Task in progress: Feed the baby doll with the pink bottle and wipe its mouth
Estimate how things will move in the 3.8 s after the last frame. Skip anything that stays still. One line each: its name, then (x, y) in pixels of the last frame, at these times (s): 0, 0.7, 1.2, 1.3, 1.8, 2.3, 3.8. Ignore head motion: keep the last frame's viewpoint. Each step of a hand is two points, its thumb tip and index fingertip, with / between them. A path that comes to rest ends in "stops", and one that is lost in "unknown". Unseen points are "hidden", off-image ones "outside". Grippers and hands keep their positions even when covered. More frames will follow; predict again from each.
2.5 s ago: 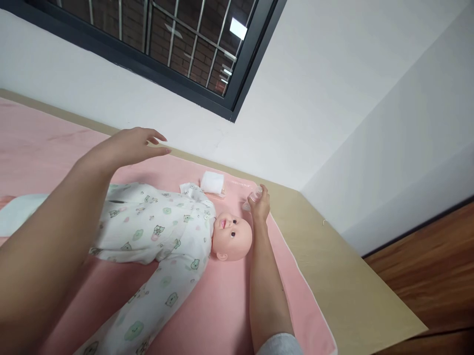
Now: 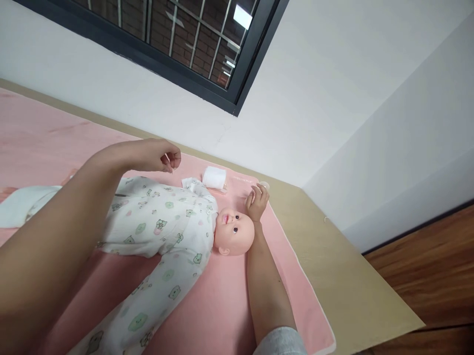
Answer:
right hand: (253, 193)/(250, 185) (249, 194)/(244, 189) (247, 196)/(241, 192) stops

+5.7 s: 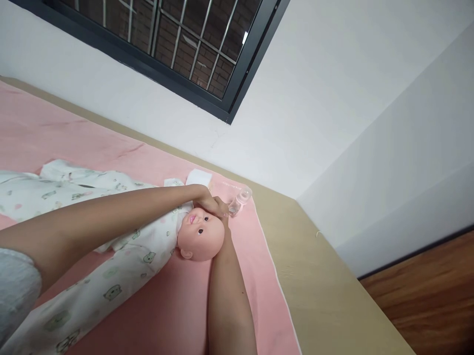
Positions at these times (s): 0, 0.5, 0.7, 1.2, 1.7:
pink baby bottle: (237, 204) (237, 204) (237, 201) (229, 186) (213, 177)
clear bottle cap: (245, 194) (245, 194) (246, 193) (244, 182) (232, 173)

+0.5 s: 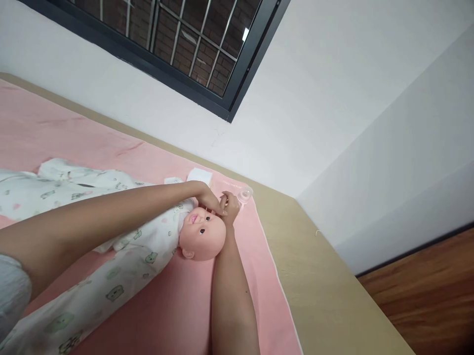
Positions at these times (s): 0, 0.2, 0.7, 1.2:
pink baby bottle: (239, 200) (238, 200) (230, 185) (214, 176)
clear bottle cap: (247, 193) (247, 192) (245, 181) (233, 173)
left hand: (225, 219)/(215, 222) (218, 211)/(215, 212) (224, 191)/(230, 176) (215, 180)/(223, 173)
right hand: (226, 196)/(221, 193) (240, 192)/(249, 186) (235, 178)/(247, 173) (221, 172)/(231, 164)

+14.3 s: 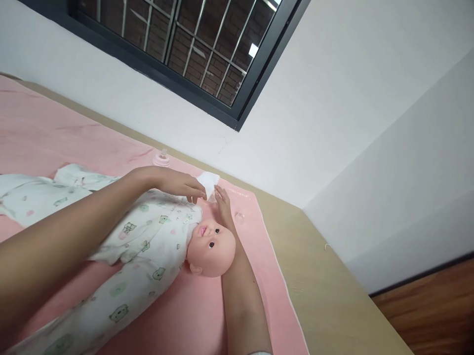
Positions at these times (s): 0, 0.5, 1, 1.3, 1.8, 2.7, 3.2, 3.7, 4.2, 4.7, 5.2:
white tissue: (208, 183) (218, 194) (203, 195) (201, 197) (207, 194) (189, 228) (193, 225) (200, 222) (195, 232) (195, 226) (185, 240)
left hand: (204, 197)/(205, 201) (196, 189)/(204, 187) (206, 196)/(212, 185) (200, 193)/(204, 186) (217, 184)/(218, 182) (193, 228)/(181, 227) (197, 217)/(187, 225) (198, 212)/(199, 221) (200, 224)/(196, 228) (202, 214)/(196, 217) (186, 228)/(183, 228)
right hand: (215, 191)/(214, 186) (223, 189)/(225, 182) (205, 191)/(200, 179) (209, 194)/(208, 179) (209, 183)/(216, 165) (213, 208)/(212, 205) stops

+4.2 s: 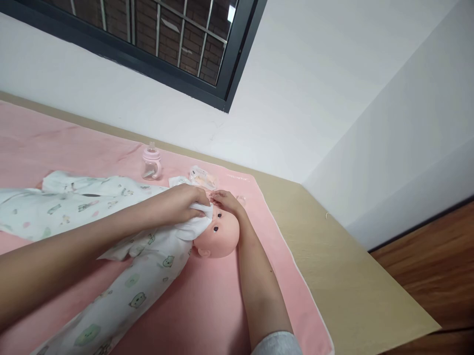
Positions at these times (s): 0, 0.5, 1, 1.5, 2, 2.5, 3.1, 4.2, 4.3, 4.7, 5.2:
white tissue: (197, 219) (197, 213) (189, 228) (194, 215) (195, 216) (198, 214) (209, 178) (210, 174) (204, 168) (199, 170) (203, 172)
left hand: (201, 211)/(198, 216) (201, 201)/(196, 205) (188, 217)/(185, 217) (196, 205)/(196, 211) (200, 210)/(197, 216) (204, 208)/(201, 210) (204, 173)/(209, 172) (141, 130)/(148, 133) (141, 134)/(147, 138) (135, 131)/(141, 138) (134, 132)/(141, 138)
right hand: (212, 196)/(211, 195) (212, 197)/(212, 195) (213, 196)/(212, 195) (213, 196)/(211, 195) (214, 196)/(212, 195) (214, 196)/(212, 195) (217, 170)/(214, 163) (218, 169)/(212, 166) (212, 162)/(207, 157) (204, 167)/(205, 163) (211, 171)/(211, 168)

